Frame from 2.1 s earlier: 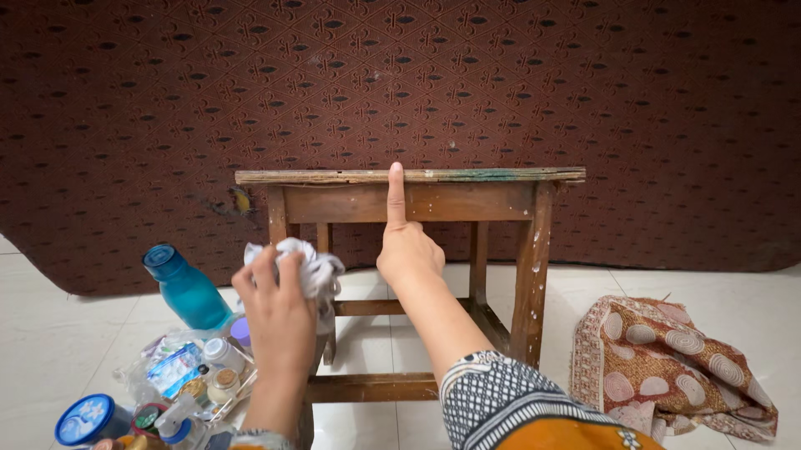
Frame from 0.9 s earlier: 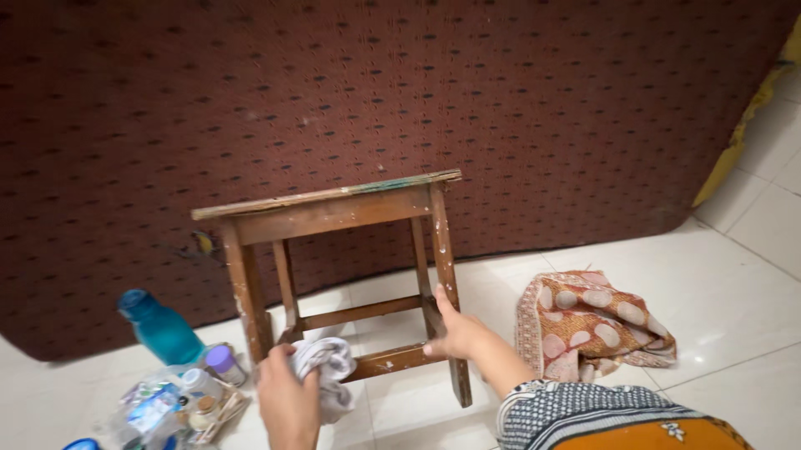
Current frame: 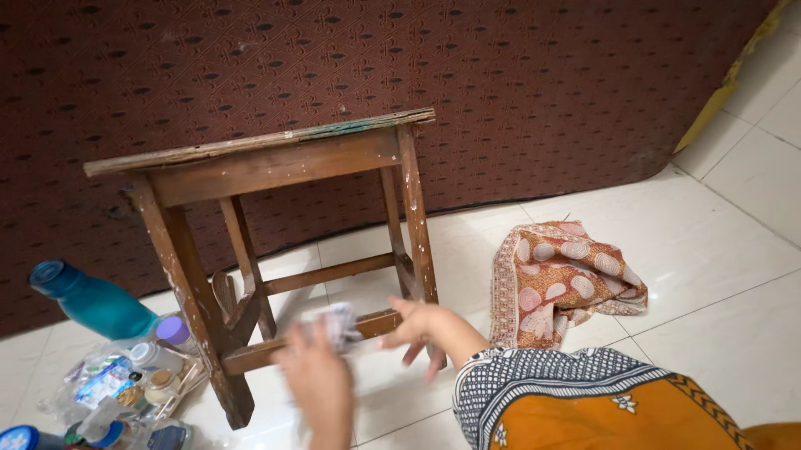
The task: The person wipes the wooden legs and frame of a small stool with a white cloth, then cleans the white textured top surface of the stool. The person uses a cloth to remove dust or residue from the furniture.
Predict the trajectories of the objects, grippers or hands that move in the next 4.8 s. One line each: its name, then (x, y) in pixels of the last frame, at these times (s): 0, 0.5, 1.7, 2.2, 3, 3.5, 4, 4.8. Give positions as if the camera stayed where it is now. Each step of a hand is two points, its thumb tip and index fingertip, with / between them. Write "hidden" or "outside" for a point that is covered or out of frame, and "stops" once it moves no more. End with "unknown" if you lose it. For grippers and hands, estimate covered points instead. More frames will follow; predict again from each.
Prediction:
white cloth: (330, 333) (277, 352) (314, 333) (283, 353) (366, 331) (355, 332) (286, 349) (378, 332)
left hand: (325, 359)/(318, 318) (284, 370)/(254, 341) (310, 357)/(288, 324) (276, 369)/(250, 342) (364, 368)/(352, 312) (351, 363)/(345, 316) (317, 355)/(278, 335) (368, 341)/(359, 314)
right hand: (379, 349)/(408, 287) (381, 365)/(395, 294) (376, 372)/(392, 292) (372, 365)/(396, 291) (365, 361)/(396, 290) (365, 352)/(399, 290) (360, 350)/(393, 291) (360, 337)/(397, 287)

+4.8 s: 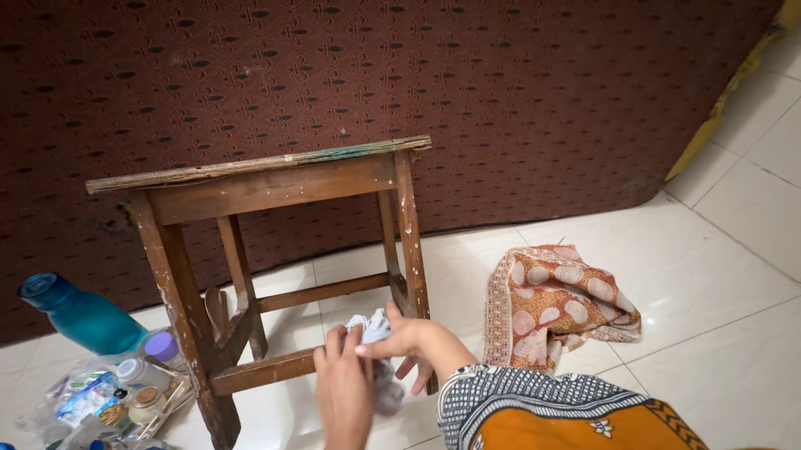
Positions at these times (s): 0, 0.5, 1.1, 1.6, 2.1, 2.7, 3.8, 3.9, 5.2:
white cloth: (376, 350) (374, 332) (338, 350) (246, 380) (330, 363) (374, 366) (308, 356) (367, 346) (347, 344)
left hand: (365, 358)/(357, 331) (363, 359)/(351, 333) (341, 385)/(326, 352) (243, 398)/(224, 369) (313, 381)/(311, 345) (362, 372)/(357, 338) (309, 372)/(292, 351) (356, 367)/(344, 340) (345, 383)/(332, 338)

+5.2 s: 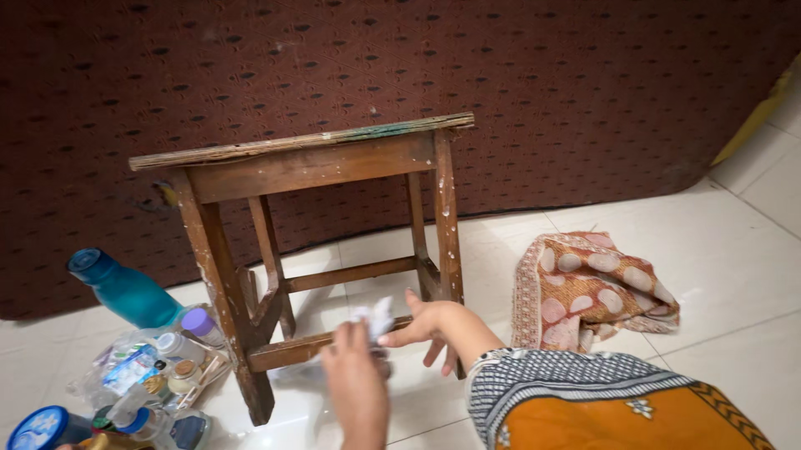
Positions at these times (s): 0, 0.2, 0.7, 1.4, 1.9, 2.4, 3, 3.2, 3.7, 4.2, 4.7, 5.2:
white cloth: (373, 325) (380, 344) (403, 337) (288, 305) (304, 327) (293, 324) (380, 311) (277, 341) (349, 326) (392, 327) (346, 333) (289, 347)
left hand: (371, 364)/(359, 319) (358, 365)/(361, 320) (397, 351)/(399, 317) (264, 283)/(273, 269) (284, 326)/(294, 290) (289, 342)/(271, 300) (376, 339)/(378, 301) (283, 364)/(273, 324) (343, 356)/(345, 310) (386, 357)/(388, 316) (347, 368)/(345, 321) (290, 379)/(282, 331)
right hand: (378, 344)/(414, 291) (379, 343)/(417, 290) (379, 339)/(419, 288) (379, 348)/(413, 294) (378, 348)/(409, 300) (375, 340)/(408, 301) (379, 318)/(423, 288) (385, 309)/(429, 285) (400, 299)/(439, 282) (396, 293)/(434, 280) (398, 290)/(437, 280) (400, 288)/(441, 278)

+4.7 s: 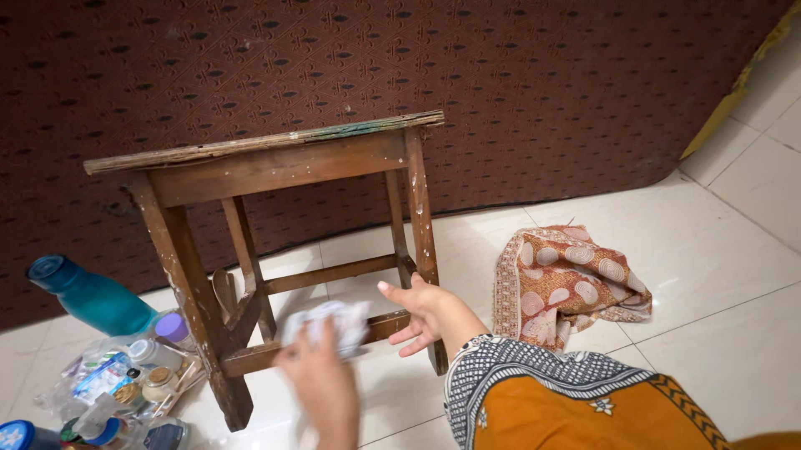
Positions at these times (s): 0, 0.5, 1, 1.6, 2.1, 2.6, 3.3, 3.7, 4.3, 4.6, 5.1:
white cloth: (329, 328) (272, 343) (286, 342) (325, 333) (389, 323) (318, 330) (324, 326) (311, 334) (333, 330) (305, 337) (267, 342)
left hand: (331, 362)/(328, 316) (274, 374)/(264, 327) (280, 365)/(279, 326) (312, 362)/(320, 321) (393, 350)/(391, 312) (337, 365)/(320, 323) (329, 360)/(320, 318) (309, 363)/(306, 324) (334, 355)/(327, 321) (313, 368)/(301, 329) (269, 367)/(259, 327)
right hand: (380, 285)/(420, 274) (382, 282)/(424, 273) (384, 284)/(424, 273) (383, 282)/(421, 274) (379, 286)/(418, 277) (376, 285)/(414, 276) (377, 285)/(415, 272) (379, 285)/(417, 272) (377, 286)/(415, 270) (372, 289)/(409, 272) (367, 291)/(402, 278)

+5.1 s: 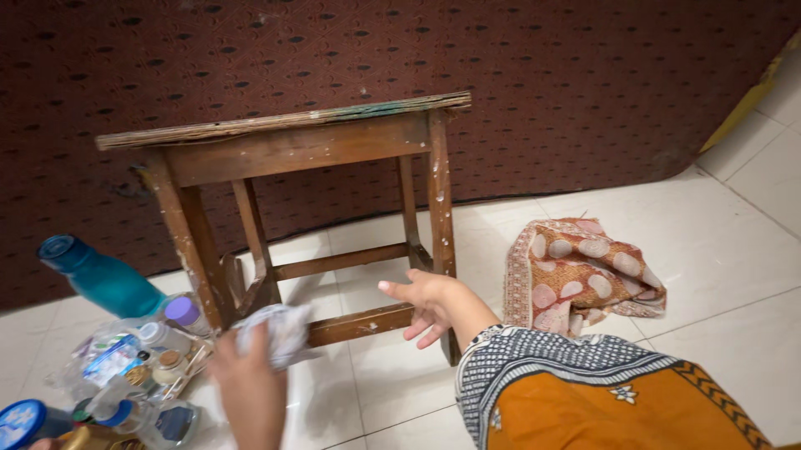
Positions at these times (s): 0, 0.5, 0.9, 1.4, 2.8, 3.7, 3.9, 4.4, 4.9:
white cloth: (277, 334) (380, 316) (315, 325) (268, 340) (308, 332) (286, 337) (401, 305) (408, 267) (452, 235)
left hand: (279, 359)/(269, 319) (365, 336)/(369, 301) (320, 353)/(316, 317) (267, 368)/(264, 328) (310, 362)/(299, 319) (305, 360)/(293, 326) (404, 329)/(405, 302) (395, 293)/(404, 238) (445, 238)/(466, 210)
right hand: (380, 284)/(414, 270) (367, 288)/(401, 273) (366, 287)/(401, 271) (381, 283)/(420, 264) (380, 257)/(430, 204) (381, 257)/(432, 209) (388, 247)/(430, 210) (520, 147)/(591, 120) (461, 232)/(498, 135)

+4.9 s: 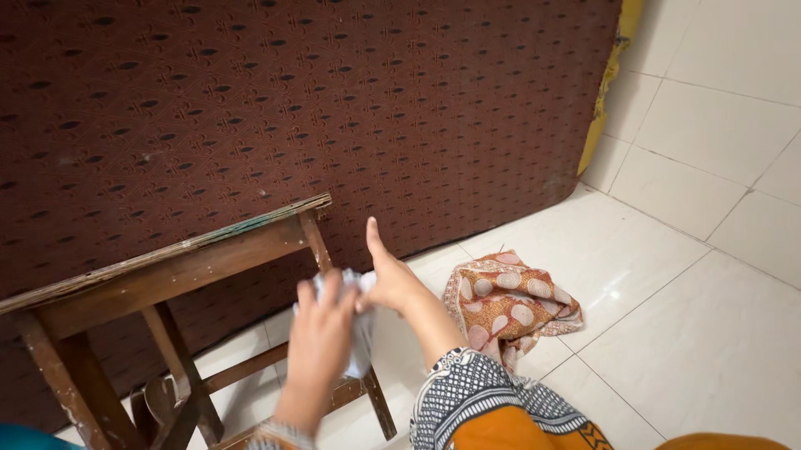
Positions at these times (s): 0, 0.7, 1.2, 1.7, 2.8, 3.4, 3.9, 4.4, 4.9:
white cloth: (348, 312) (362, 328) (314, 214) (324, 266) (340, 315) (339, 322) (357, 350) (338, 299) (333, 253)
left hand: (343, 316)/(355, 287) (348, 343)/(365, 313) (295, 223)/(304, 186) (344, 303)/(335, 247) (345, 352)/(367, 329) (342, 353)/(366, 324) (365, 369)/(376, 339) (345, 335)/(355, 303) (335, 286)/(341, 248)
right hand: (355, 307)/(372, 215) (402, 270)/(383, 185) (437, 188)/(445, 162) (348, 291)/(345, 216) (371, 314)/(375, 245) (367, 285)/(401, 233) (360, 326)/(378, 263) (385, 326)/(390, 268) (372, 317)/(394, 258)

